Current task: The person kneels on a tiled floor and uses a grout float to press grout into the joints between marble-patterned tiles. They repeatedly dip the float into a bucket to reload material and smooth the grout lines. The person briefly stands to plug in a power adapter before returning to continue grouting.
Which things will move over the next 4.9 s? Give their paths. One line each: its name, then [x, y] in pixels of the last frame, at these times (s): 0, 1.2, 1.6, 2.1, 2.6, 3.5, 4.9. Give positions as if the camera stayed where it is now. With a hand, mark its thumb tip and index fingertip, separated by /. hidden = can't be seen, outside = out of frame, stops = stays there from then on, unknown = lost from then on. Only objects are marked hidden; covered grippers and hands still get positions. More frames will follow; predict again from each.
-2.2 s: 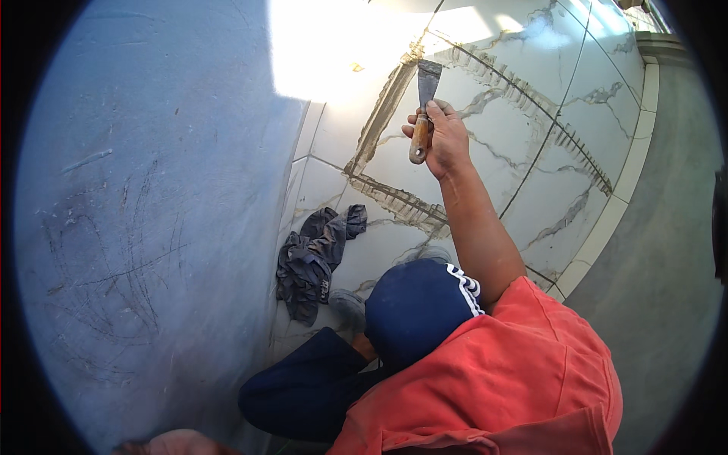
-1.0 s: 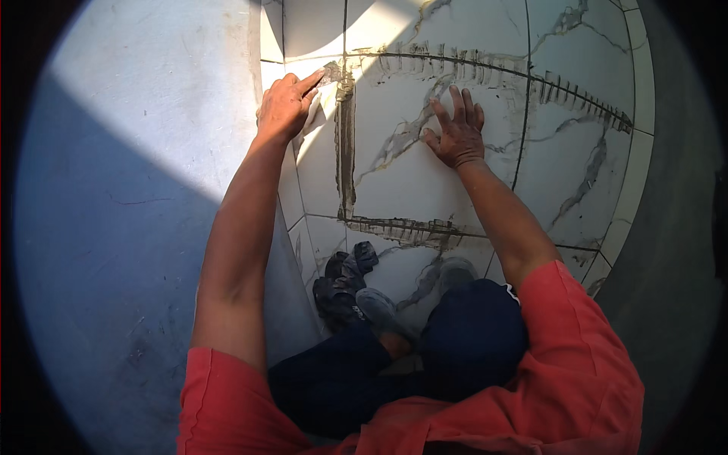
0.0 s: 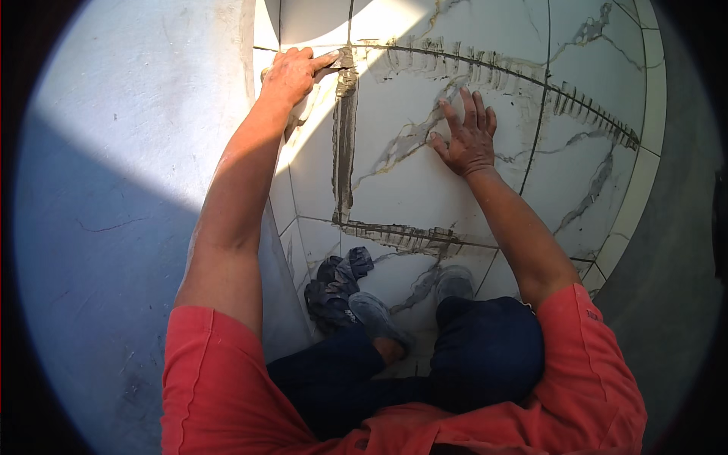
putty knife with wooden handle: [312, 67] [327, 85] [319, 112] [343, 126] [345, 108] [319, 71] [306, 64]
left hand: [312, 68]/[335, 57] [336, 82]/[331, 61] [323, 113]/[314, 101] [351, 138]/[342, 116] [353, 117]/[343, 96] [320, 73]/[328, 50] [304, 67]/[316, 52]

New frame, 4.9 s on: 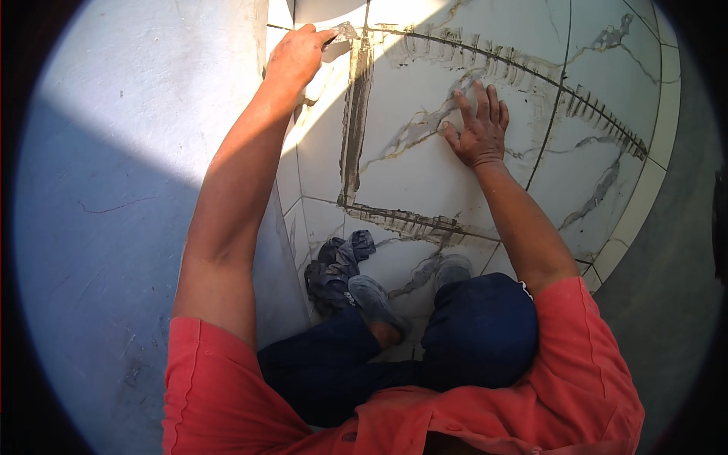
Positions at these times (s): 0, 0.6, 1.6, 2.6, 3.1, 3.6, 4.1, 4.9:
putty knife with wooden handle: [321, 43] [320, 43] [318, 34] [343, 63] [335, 96] [335, 170] [334, 196] [380, 206]
left hand: [319, 46]/[332, 32] [343, 31]/[327, 36] [344, 29]/[328, 33] [339, 62]/[355, 56] [332, 93]/[345, 83] [327, 175]/[335, 158] [335, 200]/[316, 183] [380, 214]/[381, 214]

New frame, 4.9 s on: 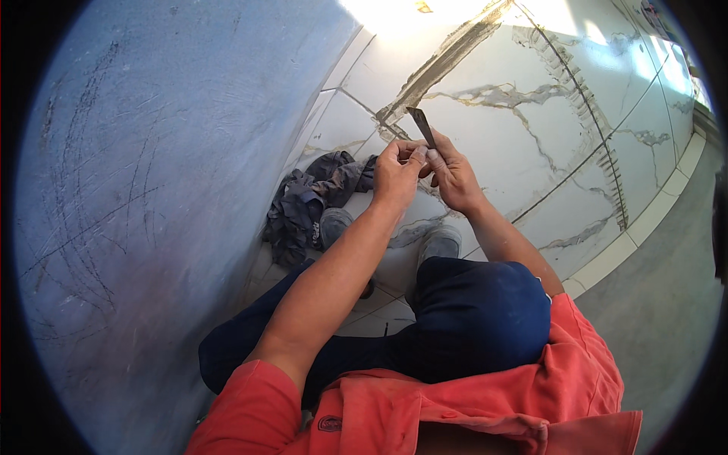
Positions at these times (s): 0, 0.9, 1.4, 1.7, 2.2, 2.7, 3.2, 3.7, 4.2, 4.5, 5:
putty knife with wooden handle: [429, 140] [419, 143] [425, 122] [429, 112] [443, 116] [451, 91] [463, 94] [471, 73] [477, 73] [484, 70] [490, 53]
left hand: [423, 149]/[419, 150] [349, 200]/[334, 160] [349, 203]/[335, 160] [348, 204]/[335, 159] stops
right hand: [428, 151]/[420, 128] [430, 154]/[409, 127] [437, 136]/[416, 110] [440, 125]/[419, 101] [451, 126]/[431, 104] [461, 104]/[441, 83] [476, 106]/[455, 83] [483, 86]/[462, 66] [487, 84]/[471, 67] [494, 79]/[476, 60] [500, 64]/[480, 46]

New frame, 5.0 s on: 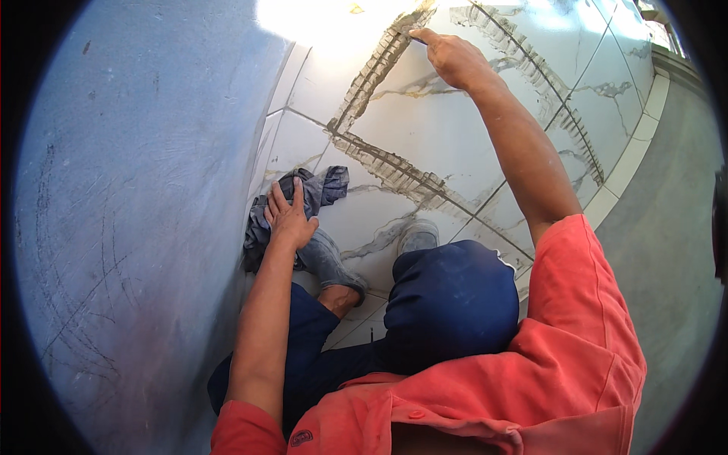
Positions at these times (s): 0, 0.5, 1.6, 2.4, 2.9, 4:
putty knife with wooden handle: [428, 41] [449, 8] [366, 146] [442, 25] [446, 31] [456, 7]
right hand: [439, 51]/[417, 37] [436, 14]/[447, 7] [371, 154]/[374, 150] [448, 31]/[434, 15] [453, 37]/[439, 24] [460, 12]/outside

